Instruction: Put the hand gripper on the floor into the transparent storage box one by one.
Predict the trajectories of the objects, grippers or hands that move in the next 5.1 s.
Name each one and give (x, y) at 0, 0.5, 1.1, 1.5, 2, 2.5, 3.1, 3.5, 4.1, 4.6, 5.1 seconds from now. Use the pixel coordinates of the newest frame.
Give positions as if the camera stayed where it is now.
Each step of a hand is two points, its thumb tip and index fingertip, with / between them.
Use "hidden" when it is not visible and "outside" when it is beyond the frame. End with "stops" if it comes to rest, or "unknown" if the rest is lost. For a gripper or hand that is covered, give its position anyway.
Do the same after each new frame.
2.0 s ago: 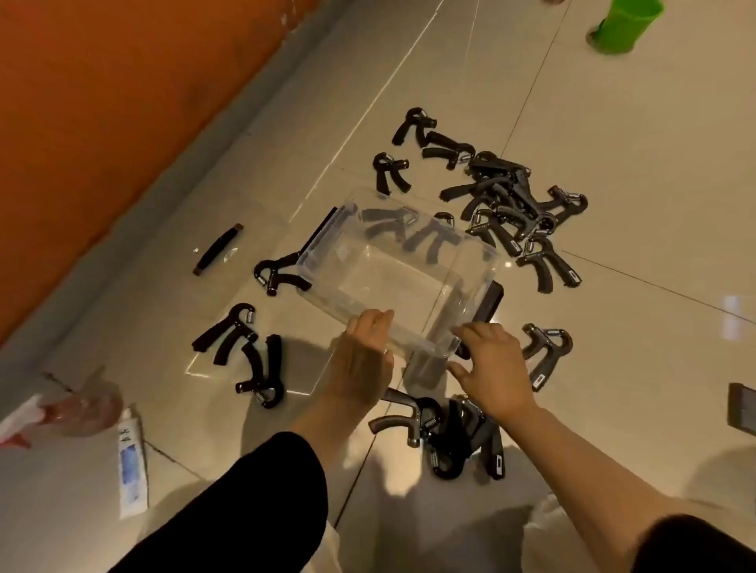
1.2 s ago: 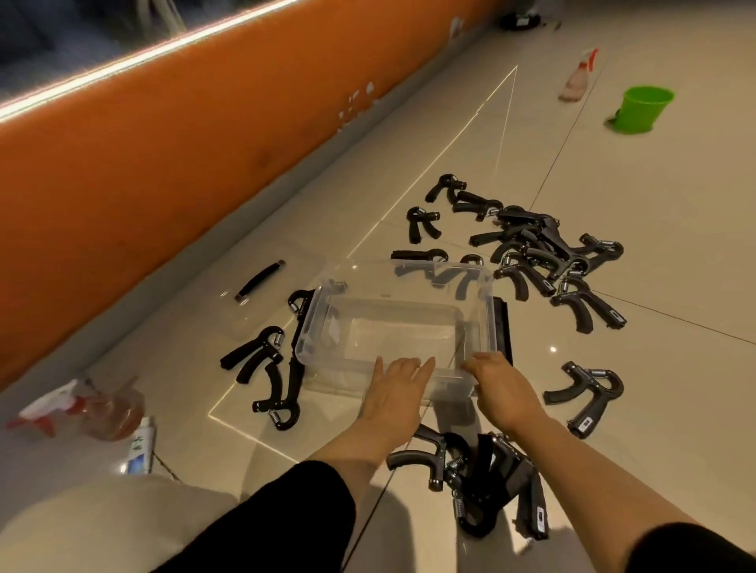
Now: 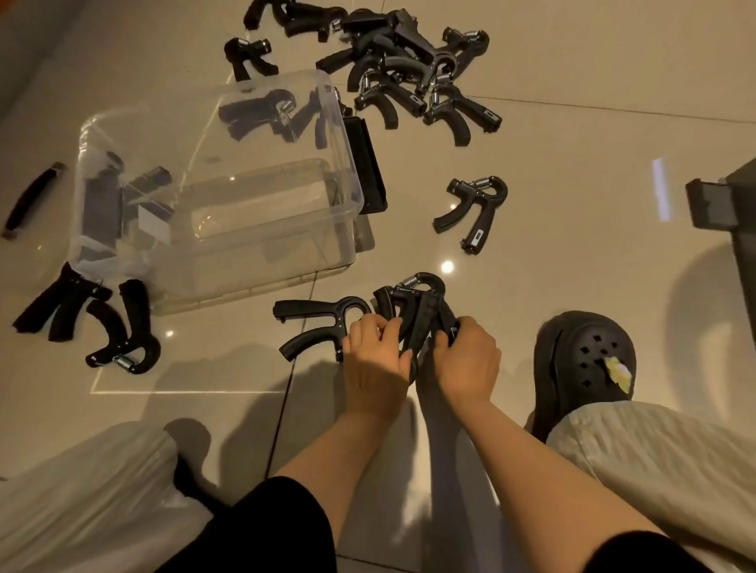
black hand gripper: (419, 307) (419, 267) (391, 131) (251, 154) (289, 189) (318, 197) stops
black hand gripper: (392, 351) (392, 351) (392, 351) (392, 351) (392, 351) (392, 351) (392, 351) (392, 351) (419, 318) (318, 212) (68, 172)
left hand: (405, 349)/(397, 324) (398, 307)/(385, 293) (359, 198)/(347, 178) (220, 193)/(218, 183) (256, 199)/(261, 203) (283, 218)/(291, 205) (256, 174)/(252, 152) (360, 321)/(363, 286) (387, 340)/(380, 312) (263, 207)/(269, 174) outside
right hand: (449, 329)/(452, 332) (449, 300)/(460, 282) (423, 172)/(435, 138) (263, 164)/(268, 161) (297, 188)/(300, 190) (308, 204)/(304, 200) (274, 170)/(275, 148) (386, 315)/(392, 282) (430, 363)/(427, 349) (308, 296)/(358, 177) (51, 277)/(87, 175)

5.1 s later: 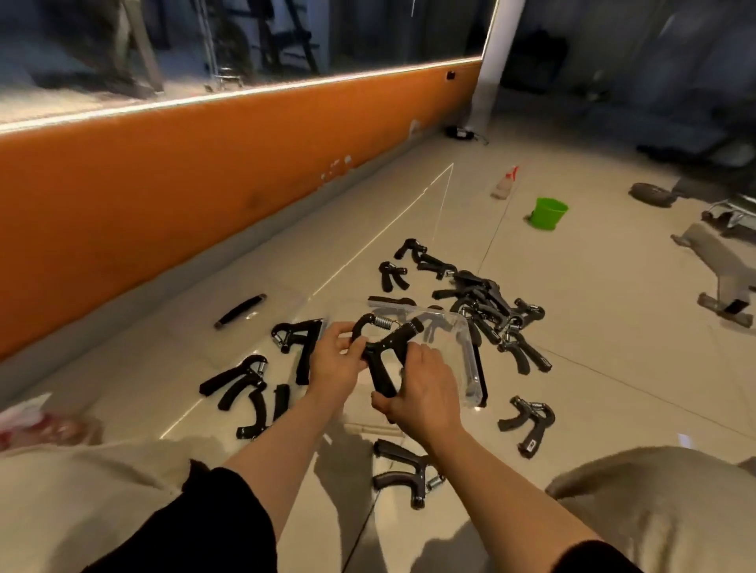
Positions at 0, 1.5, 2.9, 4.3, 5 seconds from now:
black hand gripper: (384, 346) (390, 343) (419, 370) stops
left hand: (363, 341)/(361, 325) (408, 333)/(405, 342) (403, 384)/(414, 373) (392, 463)/(398, 461) (398, 482)/(401, 465)
right hand: (373, 389)/(401, 353) (393, 360)/(389, 343) (428, 377)/(432, 375) (441, 488)/(443, 476) (447, 505)/(451, 495)

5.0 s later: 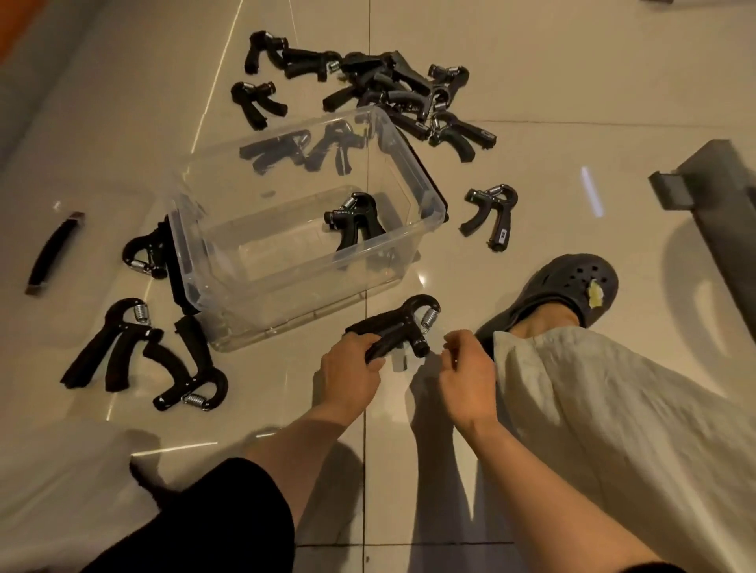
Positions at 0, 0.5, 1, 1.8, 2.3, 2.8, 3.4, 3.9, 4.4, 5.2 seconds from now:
black hand gripper: (398, 327) (343, 223) (283, 171) (292, 237) (296, 235) (291, 246) stops
black hand gripper: (189, 370) (189, 370) (189, 370) (189, 370) (189, 370) (189, 370) (189, 370) (203, 361) (215, 357) (113, 357)
left hand: (382, 353)/(377, 333) (318, 275)/(335, 247) (267, 212)/(282, 199) (278, 247)/(283, 254) (288, 261)/(299, 238) (251, 208)/(255, 200) (120, 432)/(104, 413) (148, 453)/(142, 436) (168, 442)/(159, 427) outside/(15, 398)
right hand: (447, 350)/(446, 336) (374, 269)/(371, 248) (309, 214)/(322, 210) (312, 235)/(320, 235) (327, 229)/(327, 238) (312, 214)/(299, 216) (124, 376)/(118, 376) (185, 403)/(188, 398) (203, 401)/(193, 372) (56, 405)/outside

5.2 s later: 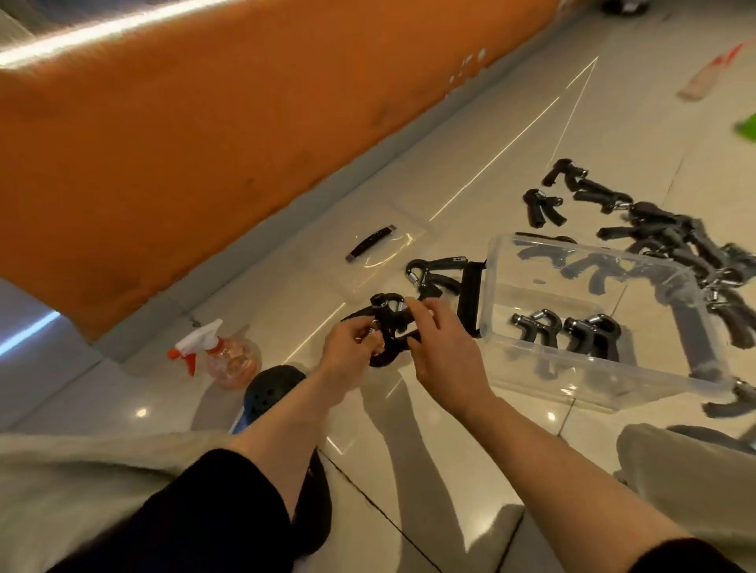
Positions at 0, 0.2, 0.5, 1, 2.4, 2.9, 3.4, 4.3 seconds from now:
black hand gripper: (392, 331) (439, 299) (525, 280) (589, 305) (549, 331) (540, 333) (542, 333) (534, 327)
left hand: (380, 334)/(390, 331) (427, 304)/(438, 308) (542, 265)/(537, 239) (568, 307)/(579, 298) (542, 326)/(551, 323) (533, 336)/(537, 323) (536, 333)/(540, 335) (369, 314)/(369, 303)
right hand: (407, 348)/(407, 304) (469, 324)/(460, 302) (572, 291)/(578, 284) (608, 303)/(614, 308) (565, 327)/(566, 329) (556, 335)/(556, 334) (573, 341)/(564, 340) (407, 296)/(400, 293)

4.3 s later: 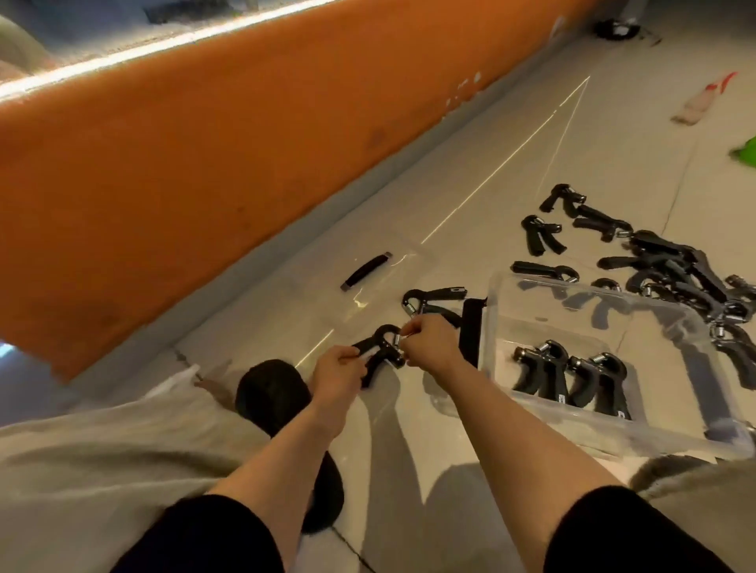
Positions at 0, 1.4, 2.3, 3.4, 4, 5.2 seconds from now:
black hand gripper: (379, 351) (367, 301) (538, 283) (591, 373) (598, 375) (598, 375)
left hand: (363, 365)/(363, 351) (360, 313)/(358, 294) (532, 313)/(544, 310) (593, 386)/(585, 380) (694, 346)/(705, 343) outside
right hand: (403, 345)/(396, 341) (393, 327)/(393, 294) (561, 315)/(567, 316) (621, 384)/(621, 387) (733, 352)/(726, 345) outside

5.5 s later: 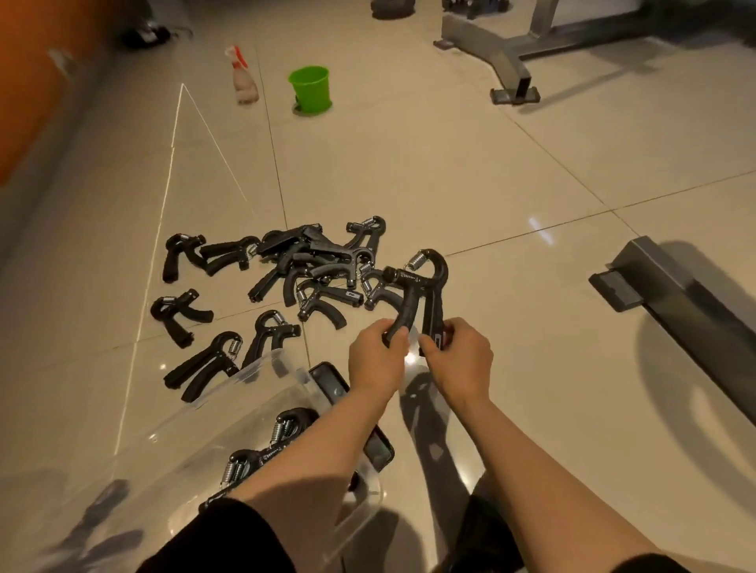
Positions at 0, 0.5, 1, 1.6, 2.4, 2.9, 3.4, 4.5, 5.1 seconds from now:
black hand gripper: (418, 295) (111, 444) outside (153, 555) (164, 566) outside outside outside outside
left hand: (403, 326)/(409, 330) (107, 512)/(119, 504) outside outside unknown
right hand: (423, 334)/(433, 336) (137, 496)/(171, 458) outside (195, 564)/(204, 556) outside/(205, 556) outside/(157, 562) outside outside outside

